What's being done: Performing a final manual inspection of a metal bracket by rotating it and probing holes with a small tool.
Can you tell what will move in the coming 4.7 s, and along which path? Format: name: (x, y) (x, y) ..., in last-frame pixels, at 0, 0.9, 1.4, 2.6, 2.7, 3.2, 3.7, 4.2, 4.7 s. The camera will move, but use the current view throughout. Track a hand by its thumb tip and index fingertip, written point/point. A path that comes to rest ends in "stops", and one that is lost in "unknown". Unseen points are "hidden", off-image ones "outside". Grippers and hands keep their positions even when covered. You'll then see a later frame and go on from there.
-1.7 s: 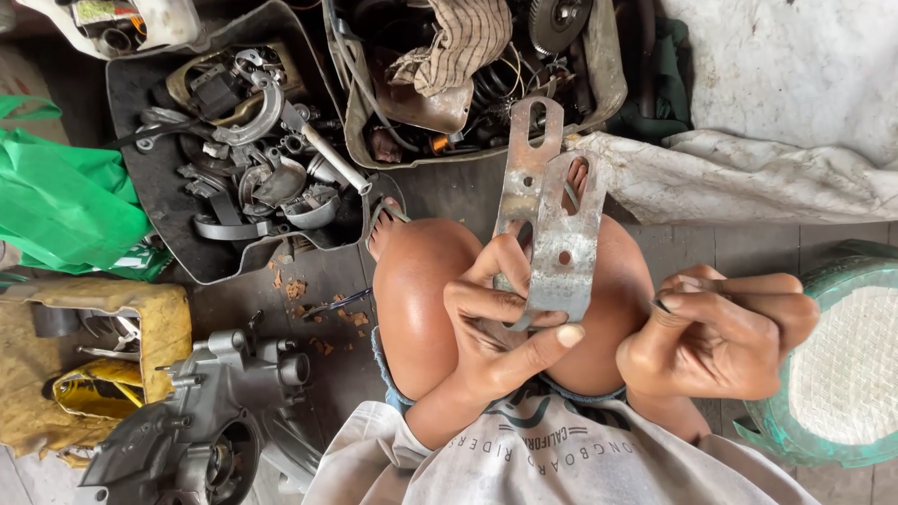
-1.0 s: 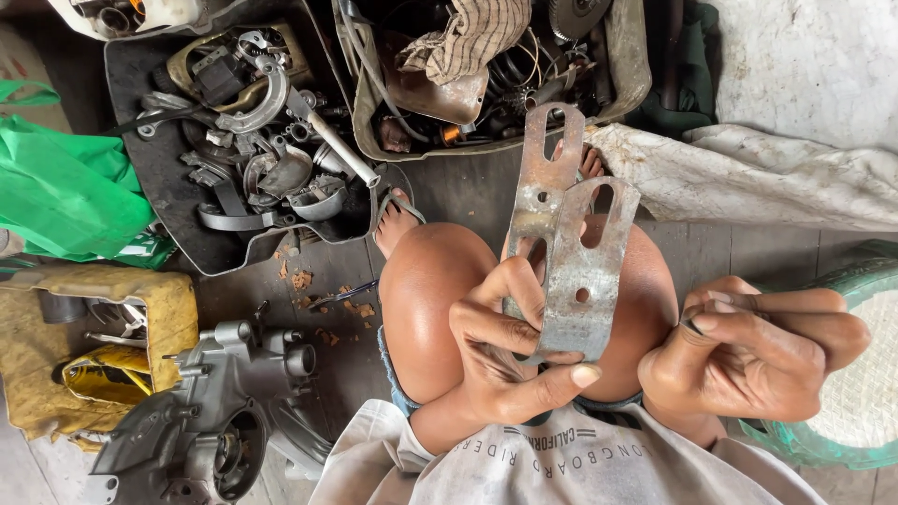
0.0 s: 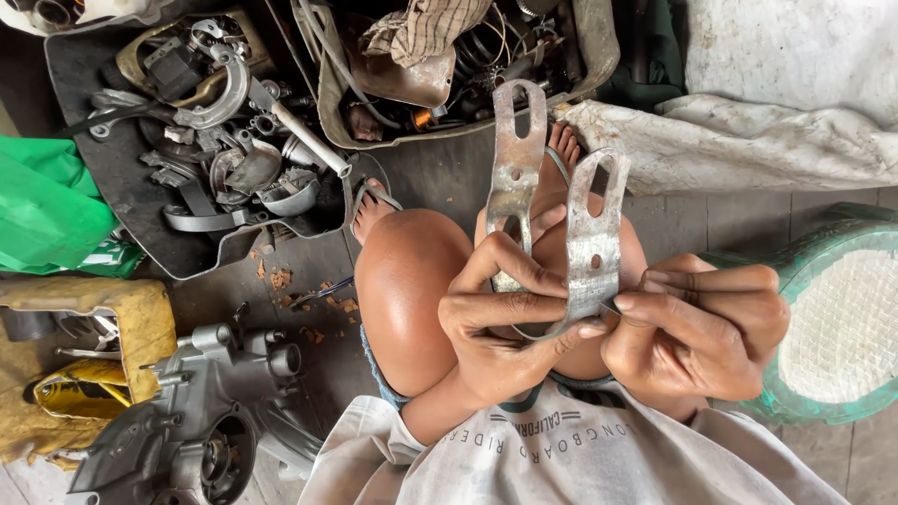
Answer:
small flat dark gray tool: (612, 306) (606, 302) (604, 295) (602, 293) (602, 280) (603, 278) (603, 284) (599, 292) (599, 281)
left hand: (599, 332)/(584, 308) (591, 311)/(583, 301) (596, 304)/(586, 293) (596, 304)/(588, 292) (598, 303)/(588, 298) (615, 295)/(594, 304) (614, 297)/(597, 305) (613, 293)/(600, 299) (607, 291)/(589, 295)
right hand: (639, 276)/(638, 291) (634, 288)/(629, 295) (633, 275)/(630, 288) (629, 281)/(628, 289) (627, 262)/(631, 274) (641, 240)/(622, 259) (643, 255)/(620, 270) (629, 260)/(616, 282) (635, 246)/(615, 267)

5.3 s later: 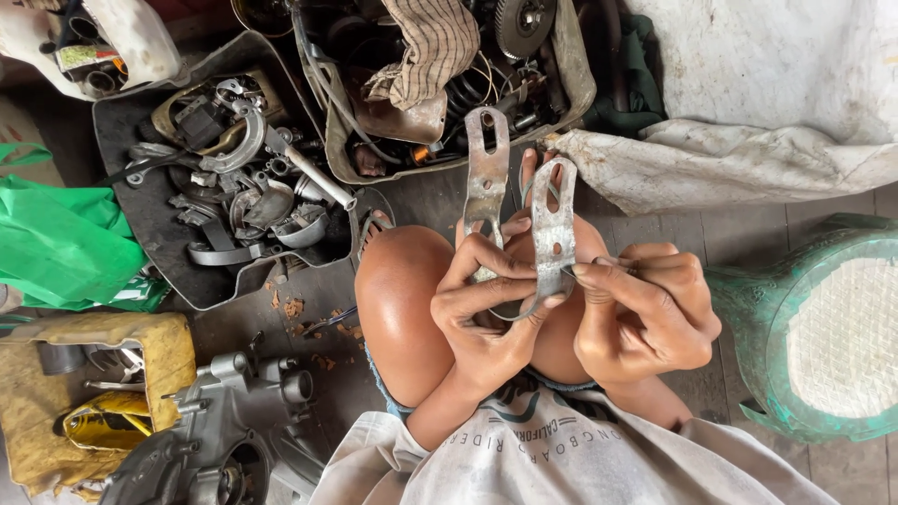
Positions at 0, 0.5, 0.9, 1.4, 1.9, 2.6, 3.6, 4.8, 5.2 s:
small flat dark gray tool: (570, 271) (564, 282) (585, 280) (587, 283) (582, 284) (575, 268) stops
left hand: (568, 282)/(556, 290) (556, 285)/(550, 289) (560, 302)/(549, 303) (567, 301)/(559, 301) (563, 298)/(555, 298) (557, 292)/(550, 294) (557, 279)/(546, 290) (564, 280)/(553, 288) (557, 274)/(547, 286)
right hand: (601, 237)/(585, 257) (589, 250)/(582, 265) (592, 276)/(604, 271) (603, 292)/(611, 287) (601, 291)/(605, 283) (590, 276)/(597, 274) (587, 267)/(575, 260) stops

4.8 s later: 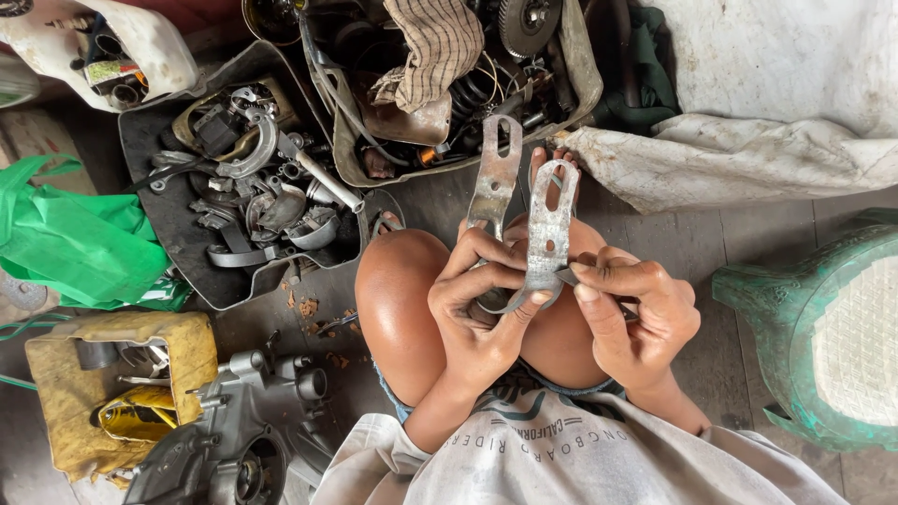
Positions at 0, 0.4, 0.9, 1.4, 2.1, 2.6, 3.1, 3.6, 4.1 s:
U-shaped slotted metal bracket: (543, 236) (538, 230) (539, 229) (536, 228) (538, 233) (540, 242) (530, 268) (541, 293) (537, 302)
small flat dark gray tool: (567, 276) (564, 272) (562, 279) (563, 267) (565, 262) (567, 272) (579, 285) (619, 285) (622, 283)
left hand: (555, 284)/(545, 292) (548, 278)/(540, 289) (546, 276)/(541, 290) (546, 277)/(541, 288) (549, 282)/(540, 296) (549, 289)/(541, 301) (533, 326)/(526, 330) (535, 351)/(526, 356) (531, 357)/(523, 367)
right hand: (578, 275)/(572, 265) (576, 272)/(568, 267) (573, 276)/(565, 271) (575, 267)/(567, 264) (579, 265)/(570, 260) (579, 272)/(573, 265) (590, 289)/(592, 280) (638, 296)/(634, 280) (642, 295)/(641, 285)

